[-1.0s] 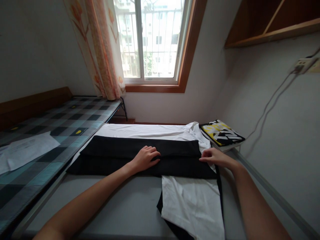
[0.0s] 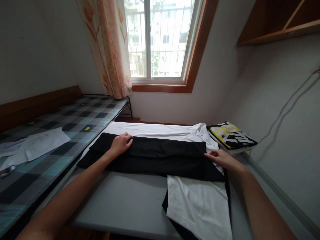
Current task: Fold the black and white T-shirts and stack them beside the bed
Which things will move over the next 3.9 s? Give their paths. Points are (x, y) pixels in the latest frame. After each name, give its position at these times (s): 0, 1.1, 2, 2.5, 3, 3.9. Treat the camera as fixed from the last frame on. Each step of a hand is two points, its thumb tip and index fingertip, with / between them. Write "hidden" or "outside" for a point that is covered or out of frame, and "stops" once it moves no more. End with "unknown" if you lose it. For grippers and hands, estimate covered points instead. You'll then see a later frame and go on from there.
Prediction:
black T-shirt: (153, 156) (152, 155) (154, 151) (156, 142) (155, 143) (169, 143)
left hand: (132, 140)/(132, 139) (109, 135)/(104, 134) (104, 132)/(101, 129) (114, 129)/(111, 127) (113, 139)/(109, 138) (155, 138)/(154, 135)
right hand: (203, 154)/(210, 160) (198, 148)/(202, 150) (201, 140)/(204, 141) (199, 133)/(203, 130) (185, 137)/(189, 132) (187, 138)/(189, 134)

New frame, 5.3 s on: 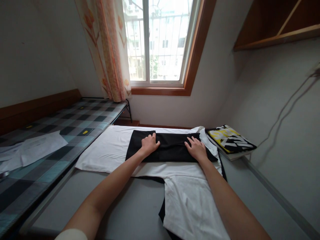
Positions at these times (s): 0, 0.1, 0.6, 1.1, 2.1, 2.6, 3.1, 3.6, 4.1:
left hand: (159, 141)/(155, 137) (159, 141)/(156, 136) (158, 143)/(160, 140) (161, 143)/(161, 143) (161, 145)/(160, 144) (159, 145)/(156, 145) (161, 140)/(158, 134) stops
right hand: (186, 142)/(188, 138) (186, 142)/(188, 138) (186, 143)/(188, 138) (186, 143)/(188, 138) (172, 149)/(170, 141) stops

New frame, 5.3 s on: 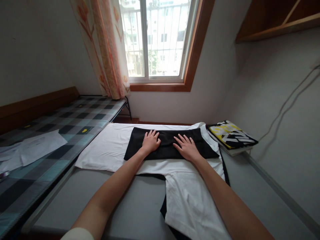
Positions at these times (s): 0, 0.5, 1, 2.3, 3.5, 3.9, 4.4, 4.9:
black T-shirt: (167, 144) (167, 144) (167, 144) (156, 144) stops
left hand: (159, 139)/(159, 133) (160, 139)/(159, 133) (161, 139)/(160, 133) (155, 126)/(160, 126) (163, 138)/(163, 133) (158, 140)/(157, 136) (156, 142)/(155, 139) (162, 137)/(156, 140)
right hand: (174, 144)/(174, 137) (194, 139)/(200, 135) (194, 139)/(200, 136) (164, 133)/(165, 132) (172, 137)/(170, 133) (169, 142)/(170, 135) (166, 144)/(168, 136) (164, 145)/(166, 137)

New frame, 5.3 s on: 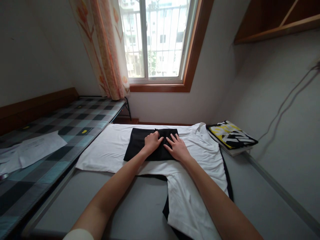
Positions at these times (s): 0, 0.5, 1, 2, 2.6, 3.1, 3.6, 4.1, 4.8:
left hand: (162, 138)/(158, 137) (160, 139)/(158, 133) (163, 141)/(165, 134) (168, 142)/(165, 132) (164, 139)/(160, 133) (162, 138)/(159, 131) (161, 138)/(162, 132) (158, 137)/(161, 133) (158, 137)/(158, 132)
right hand: (164, 146)/(166, 138) (165, 145)/(167, 138) (165, 147)/(166, 138) (168, 145)/(171, 137) (168, 146)/(166, 138) (167, 146)/(167, 138) (164, 147)/(164, 138) (158, 156)/(155, 152) (155, 159)/(157, 163)

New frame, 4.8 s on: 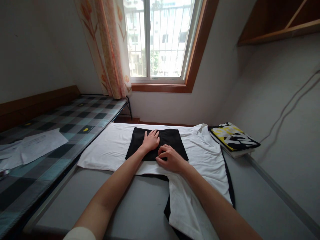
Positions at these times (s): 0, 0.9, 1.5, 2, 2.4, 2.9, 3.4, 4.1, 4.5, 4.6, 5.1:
left hand: (159, 137)/(160, 132) (159, 137)/(159, 132) (157, 132)/(158, 129) (136, 132)/(138, 129) (136, 134)/(138, 130) (143, 137)/(142, 131) (144, 139)/(143, 132) unknown
right hand: (157, 159)/(158, 163) (158, 152)/(158, 153) (160, 152)/(158, 152) (159, 152)/(158, 153) (160, 152)/(158, 153) (160, 152)/(158, 153) (160, 152)/(158, 153) (159, 152)/(157, 152) (161, 150)/(159, 150) (166, 145)/(163, 144) (178, 142)/(180, 142)

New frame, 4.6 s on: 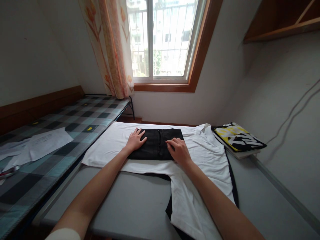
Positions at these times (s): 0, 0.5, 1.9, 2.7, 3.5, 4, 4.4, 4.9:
black T-shirt: (159, 145) (159, 145) (180, 144) (163, 143) (165, 145) (165, 146) (166, 145) (168, 142)
left hand: (146, 138)/(145, 132) (146, 138)/(145, 132) (141, 127)/(143, 129) (156, 137)/(153, 130) (158, 141)/(156, 134) unknown
right hand: (168, 144)/(166, 144) (181, 142)/(183, 141) (198, 123)/(197, 122) (164, 147)/(164, 139) (158, 135)/(157, 129) (154, 129)/(152, 128) (156, 130)/(153, 131) (164, 125)/(161, 124)

